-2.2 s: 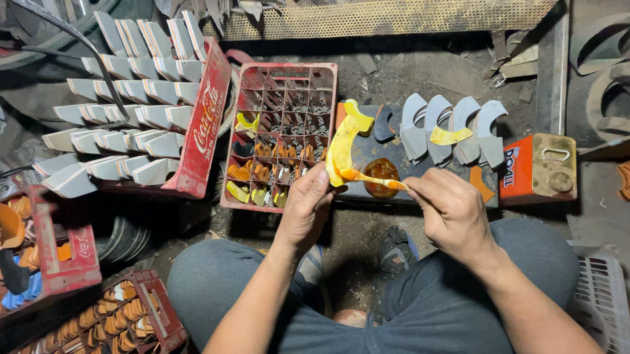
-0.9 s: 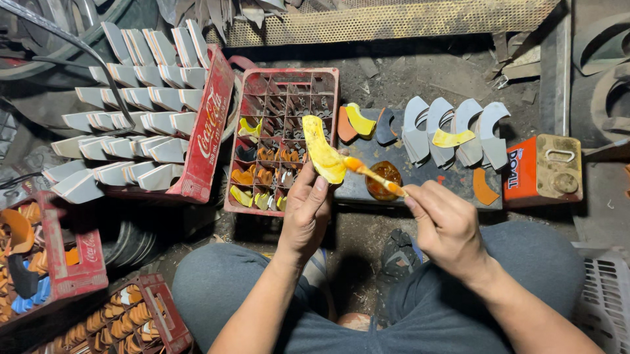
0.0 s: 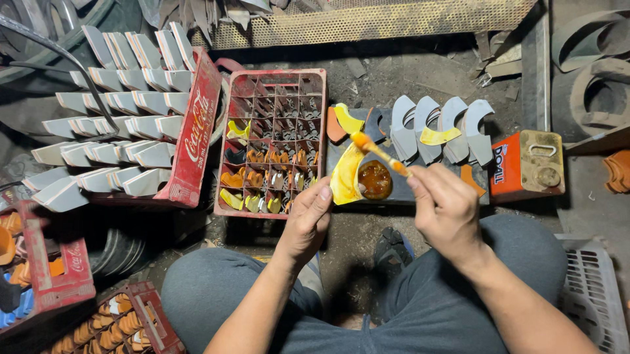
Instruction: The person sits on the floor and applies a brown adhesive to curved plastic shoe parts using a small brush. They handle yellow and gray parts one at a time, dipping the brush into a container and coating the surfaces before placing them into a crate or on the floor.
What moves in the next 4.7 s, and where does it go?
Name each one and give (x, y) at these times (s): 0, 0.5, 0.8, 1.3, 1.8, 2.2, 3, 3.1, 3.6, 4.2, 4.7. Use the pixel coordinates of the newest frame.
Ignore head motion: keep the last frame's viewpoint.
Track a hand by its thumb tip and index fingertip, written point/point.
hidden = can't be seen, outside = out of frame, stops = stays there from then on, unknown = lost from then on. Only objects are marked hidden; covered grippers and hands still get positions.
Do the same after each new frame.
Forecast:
orange and white toothbrush: (393, 163) (398, 163) (423, 139) (411, 132) (540, 79) (457, 123) (435, 142) (434, 142) (513, 157) (468, 134) (433, 136)
curved yellow shoe part: (345, 174) (342, 169) (341, 168) (328, 150) (360, 157) (356, 147) (358, 158) (357, 158) (356, 158) (358, 158) (355, 162)
left hand: (327, 187)/(347, 178) (323, 187)/(345, 177) (325, 188)/(343, 176) (340, 179)/(297, 135) (356, 192)/(330, 140) (344, 158)/(341, 138) (348, 170)/(339, 147) (348, 171)/(339, 148) (347, 172)/(337, 147) (347, 172)/(337, 147) (344, 177)/(335, 151)
right hand: (413, 178)/(411, 170) (419, 179)/(417, 170) (442, 160)/(439, 156) (394, 168)/(391, 157) (497, 120)/(487, 118) (453, 146)/(452, 135) (438, 148)/(439, 146) (438, 149)/(439, 146) (497, 173)/(505, 173) (457, 155)/(468, 152) (440, 153)/(435, 137)

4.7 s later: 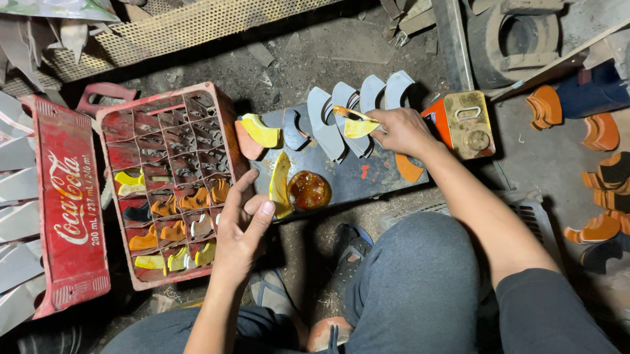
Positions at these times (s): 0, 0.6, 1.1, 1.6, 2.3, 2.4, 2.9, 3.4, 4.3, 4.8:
orange and white toothbrush: (362, 116) (365, 115) (330, 193) (325, 207) (323, 206) (323, 207) (321, 206) (320, 192) (317, 195) (309, 227)
curved yellow shoe part: (280, 184) (310, 201) (335, 233) (329, 242) (318, 233) (318, 233) (315, 230) (301, 214) (289, 220) (241, 213)
curved pale yellow shoe part: (360, 128) (352, 159) (327, 267) (318, 289) (307, 276) (308, 274) (304, 269) (288, 250) (279, 259) (227, 258)
left hand: (270, 207)/(255, 175) (300, 226)/(262, 158) (321, 254)/(271, 170) (314, 260)/(270, 181) (296, 235)/(285, 191) (299, 234)/(292, 194) (293, 228)/(284, 192) (264, 220)/(286, 203) (288, 234)/(269, 193) (248, 236)/(217, 184)
right hand: (374, 133)/(365, 116) (375, 153)/(361, 132) (366, 217)/(352, 202) (356, 234)/(342, 223) (342, 245)/(342, 237) (341, 246)/(341, 238) (336, 246)/(341, 238) (321, 230)/(324, 228) (311, 234)/(311, 222) (318, 238)/(333, 237)

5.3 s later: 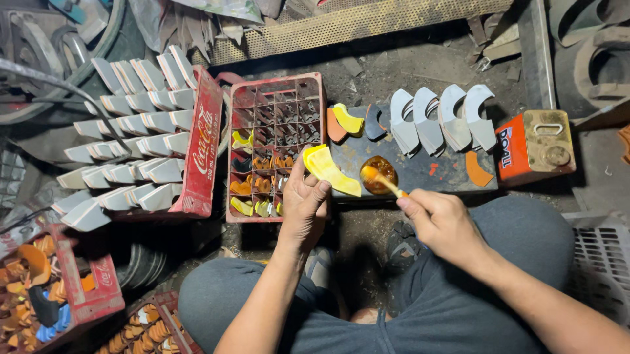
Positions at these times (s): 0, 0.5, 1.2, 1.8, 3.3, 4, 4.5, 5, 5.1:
orange and white toothbrush: (397, 191) (386, 191) (392, 180) (388, 187) (352, 110) (267, 124) stops
curved yellow shoe part: (328, 172) (355, 192) (342, 178) (342, 183) (304, 145) (255, 139) (258, 139) stops
curved pale yellow shoe part: (330, 173) (357, 192) (344, 178) (344, 181) (304, 142) (255, 139) (258, 139) stops
left hand: (331, 182)/(319, 146) (351, 199)/(339, 158) (336, 183)/(336, 155) (339, 189)/(321, 158) (267, 167)/(273, 172) (260, 205)/(230, 188) (264, 209)/(234, 187) (271, 216)/(241, 189) (271, 217)/(242, 188)
right hand: (400, 201)/(411, 213) (393, 199)/(403, 204) (380, 212)/(388, 199) (370, 209)/(372, 192) (340, 146)/(342, 143) (275, 138)/(282, 127) (276, 138)/(280, 128) (273, 143)/(282, 134) (274, 144)/(281, 132)

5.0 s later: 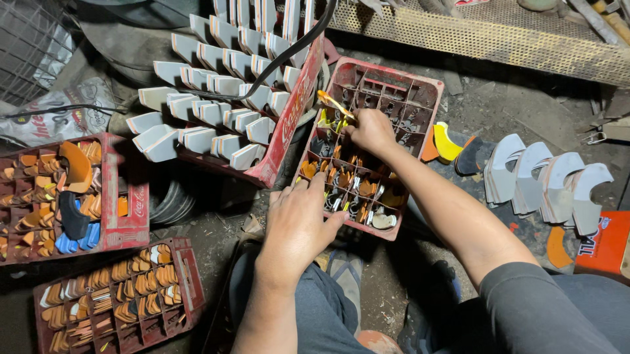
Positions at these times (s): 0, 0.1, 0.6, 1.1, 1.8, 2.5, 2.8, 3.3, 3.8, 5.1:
orange and white toothbrush: (344, 110) (344, 110) (378, 85) (353, 106) outside outside outside outside (551, 181) (491, 196)
pair of curved yellow shoe parts: (446, 145) (446, 145) (446, 145) (446, 145) (446, 145) (446, 145) (446, 145) (449, 153) (609, 186) (488, 210)
left hand: (341, 216)/(320, 175) (340, 217)/(320, 175) (337, 216)/(324, 174) (341, 218)/(330, 176) (369, 211)/(372, 183) (408, 150)/(423, 137) (419, 146)/(429, 139) (422, 143)/(427, 138) (491, 210)/(525, 193) (451, 234)/(453, 213)
right hand: (343, 131)/(355, 124) (344, 131)/(354, 122) (364, 95)/(361, 104) (351, 116)/(349, 108) outside outside outside outside/(627, 221) (536, 185)/(517, 188) (472, 207)/(463, 206)

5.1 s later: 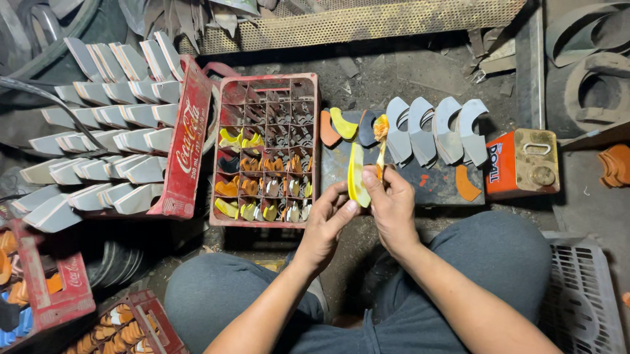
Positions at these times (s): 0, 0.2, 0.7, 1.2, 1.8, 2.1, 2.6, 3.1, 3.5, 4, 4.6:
orange and white toothbrush: (381, 159) (373, 163) (415, 160) outside (593, 278) (554, 265) outside (396, 178) (383, 153) (393, 150) (350, 195)
pair of curved yellow shoe parts: (356, 175) (350, 176) (388, 201) (624, 195) (572, 269) (515, 240) (537, 180) (345, 176) (346, 194) (355, 193) (314, 181)
left hand: (353, 205)/(357, 185) (363, 208)/(353, 184) (354, 219)/(367, 192) (370, 212)/(374, 162) (347, 199)/(349, 156) (355, 197)/(360, 157) (396, 214)/(407, 196) (362, 197)/(352, 181) (342, 214)/(335, 188) (345, 217)/(334, 192) (314, 199)/(305, 186)
right hand: (369, 175)/(363, 176) (362, 174)/(356, 173) (403, 188)/(396, 181) outside (539, 258)/(538, 263) (532, 259)/(528, 263) (557, 213)/(554, 227) (386, 183)/(370, 192) (367, 174)/(361, 176) (374, 173)/(370, 178) (360, 205)/(357, 191)

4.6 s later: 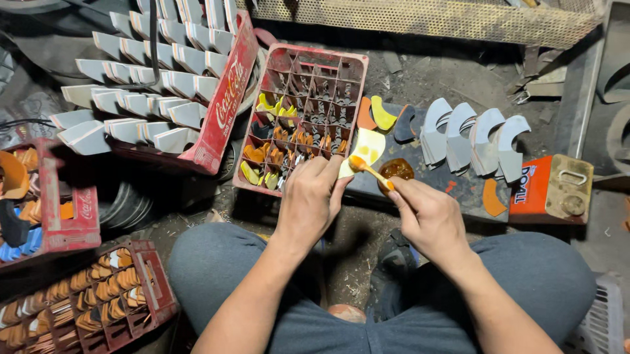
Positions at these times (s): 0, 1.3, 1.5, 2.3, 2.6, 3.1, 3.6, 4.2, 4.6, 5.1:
orange and white toothbrush: (384, 181) (422, 181) (409, 182) (410, 184) (415, 186) (419, 187) (468, 172) (469, 171) (478, 161) (459, 180)
pair of curved yellow shoe parts: (364, 153) (362, 163) (356, 164) (355, 168) (355, 167) (360, 167) (383, 148) (383, 157) (371, 159) (397, 168)
left hand: (347, 177)/(342, 162) (347, 184)/(341, 165) (342, 187)/(335, 167) (341, 190)/(334, 171) (342, 190)/(335, 169) (344, 189)/(337, 169) (364, 172)/(357, 158) (365, 177)/(359, 164) (352, 180)/(349, 161) (374, 189)/(371, 172)
right hand: (392, 193)/(391, 179) (438, 187)/(433, 175) (426, 192)/(418, 182) (422, 194)/(422, 191) (429, 197)/(426, 191) (434, 196)/(424, 187) (488, 184)/(480, 169) (486, 190)/(481, 177) (500, 181)/(498, 167) (477, 197)/(477, 182)

